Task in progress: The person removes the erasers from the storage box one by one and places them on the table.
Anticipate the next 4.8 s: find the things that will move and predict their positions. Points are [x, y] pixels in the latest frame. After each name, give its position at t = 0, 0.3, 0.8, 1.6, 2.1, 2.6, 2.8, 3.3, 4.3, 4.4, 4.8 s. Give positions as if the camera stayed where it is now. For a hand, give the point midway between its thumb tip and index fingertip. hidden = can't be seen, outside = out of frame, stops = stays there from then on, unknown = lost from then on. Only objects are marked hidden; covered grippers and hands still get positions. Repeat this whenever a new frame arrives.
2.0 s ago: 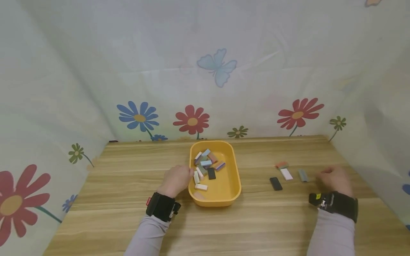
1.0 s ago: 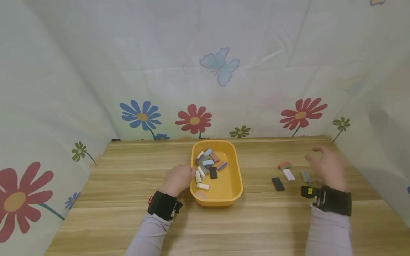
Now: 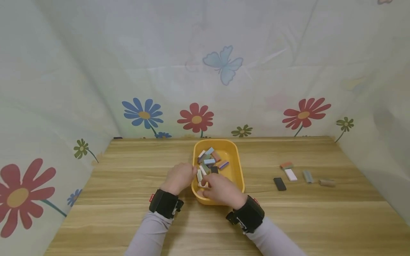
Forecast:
right hand: [205, 186] [204, 188] [203, 188] [202, 189] [205, 186] [209, 184] [216, 176] [250, 154] [268, 164] [267, 165] [266, 161]

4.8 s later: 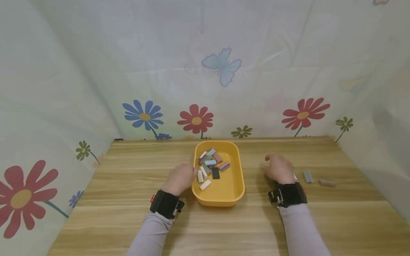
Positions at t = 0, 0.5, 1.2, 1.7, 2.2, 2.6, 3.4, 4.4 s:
white eraser: [206, 185] [206, 185] [205, 185] [205, 185] hidden hidden [246, 164] hidden
right hand: [266, 161] [246, 154] [206, 186] [208, 186] [211, 189] [211, 188] [245, 165] [303, 186]

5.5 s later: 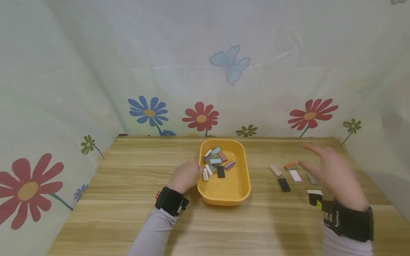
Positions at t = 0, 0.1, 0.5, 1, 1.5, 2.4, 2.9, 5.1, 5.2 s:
light blue eraser: [216, 161] [216, 161] [216, 161] [216, 161] hidden hidden hidden hidden [317, 160]
right hand: [298, 153] [288, 151] [231, 147] [214, 158] [212, 159] [214, 166] [218, 162] unknown

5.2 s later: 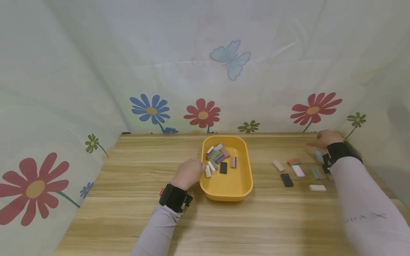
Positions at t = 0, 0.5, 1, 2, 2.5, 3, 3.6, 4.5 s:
left hand: [205, 167] [206, 167] [206, 167] [206, 166] [208, 161] [237, 156] [239, 164] [236, 166]
right hand: [313, 140] [275, 141] [250, 159] [249, 161] stops

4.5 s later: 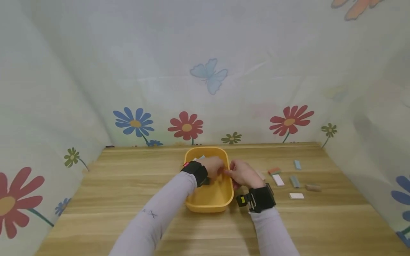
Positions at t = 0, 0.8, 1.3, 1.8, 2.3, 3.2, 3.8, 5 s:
purple and orange eraser: hidden [177, 151] [141, 165] [139, 172] stops
left hand: [219, 175] [186, 154] [151, 167] [146, 174] [156, 154] [198, 144] [212, 163] unknown

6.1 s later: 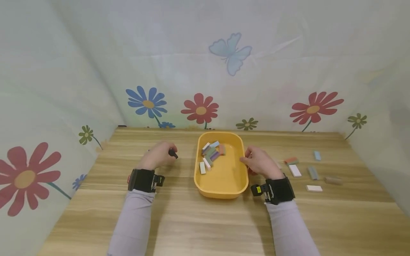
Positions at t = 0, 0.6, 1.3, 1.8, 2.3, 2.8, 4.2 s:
black eraser: [173, 154] [166, 160] [165, 160] [164, 161] [164, 161] [164, 161] hidden
pale green and white eraser: [202, 168] [202, 168] [202, 168] [202, 168] hidden hidden [188, 148]
left hand: [181, 154] [173, 161] [178, 152] [203, 156] [212, 163] [215, 164] [196, 148]

